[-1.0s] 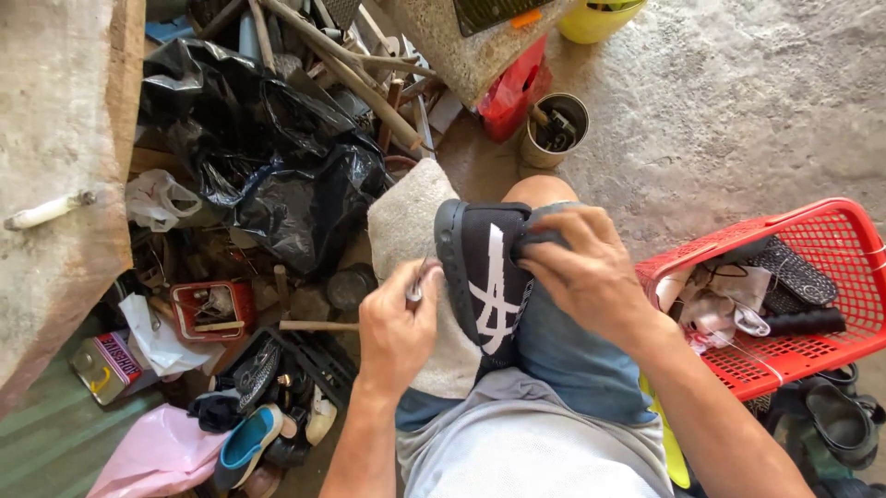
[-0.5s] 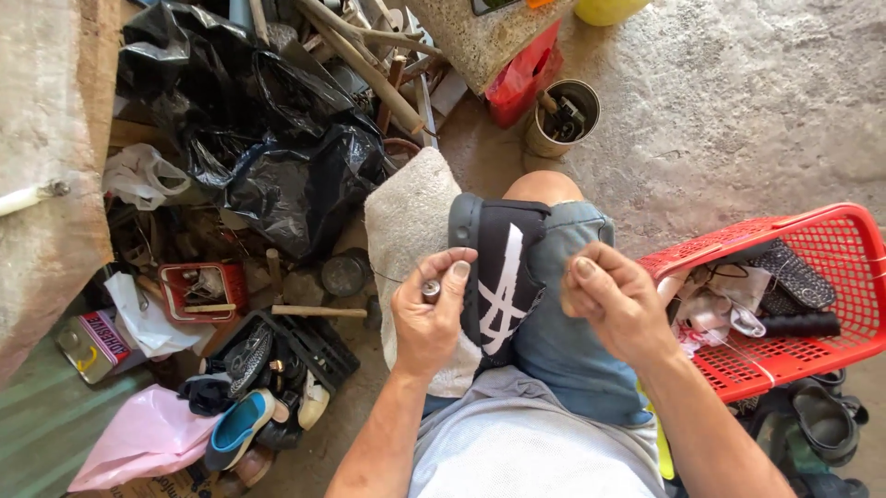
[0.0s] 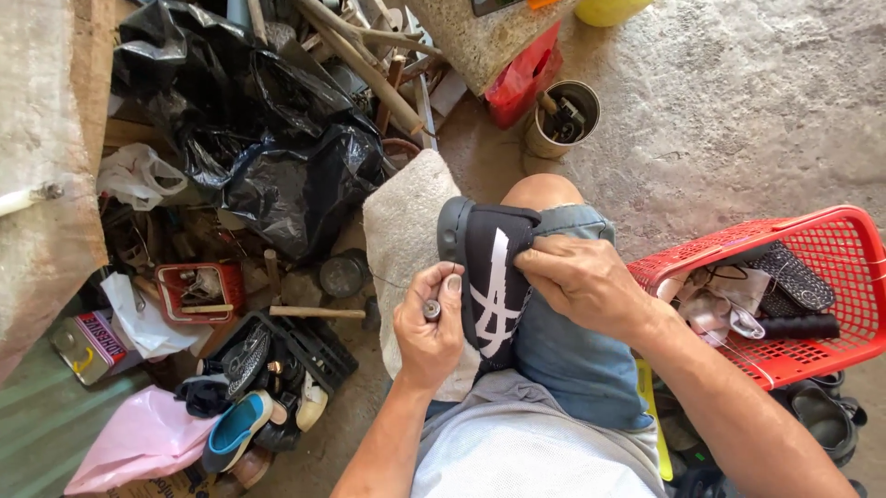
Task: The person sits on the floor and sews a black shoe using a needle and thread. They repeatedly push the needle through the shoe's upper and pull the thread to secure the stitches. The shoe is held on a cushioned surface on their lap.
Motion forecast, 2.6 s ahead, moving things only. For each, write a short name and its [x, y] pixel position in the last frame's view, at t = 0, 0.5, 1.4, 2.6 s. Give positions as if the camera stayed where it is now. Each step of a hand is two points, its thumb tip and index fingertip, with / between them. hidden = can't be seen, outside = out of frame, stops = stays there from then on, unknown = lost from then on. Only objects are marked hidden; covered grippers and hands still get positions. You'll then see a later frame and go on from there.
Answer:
black shoe with white logo: [486, 279] [491, 282] [475, 282] [474, 266]
sewing awl needle: [432, 307] [430, 298] [411, 282] [422, 254]
left hand: [450, 281]/[459, 273] [457, 274]/[459, 266] [400, 311]/[410, 273] [395, 290]/[429, 244]
right hand: [527, 264]/[517, 271] [538, 282]/[515, 274] [452, 275]/[485, 287] [455, 268]/[508, 289]

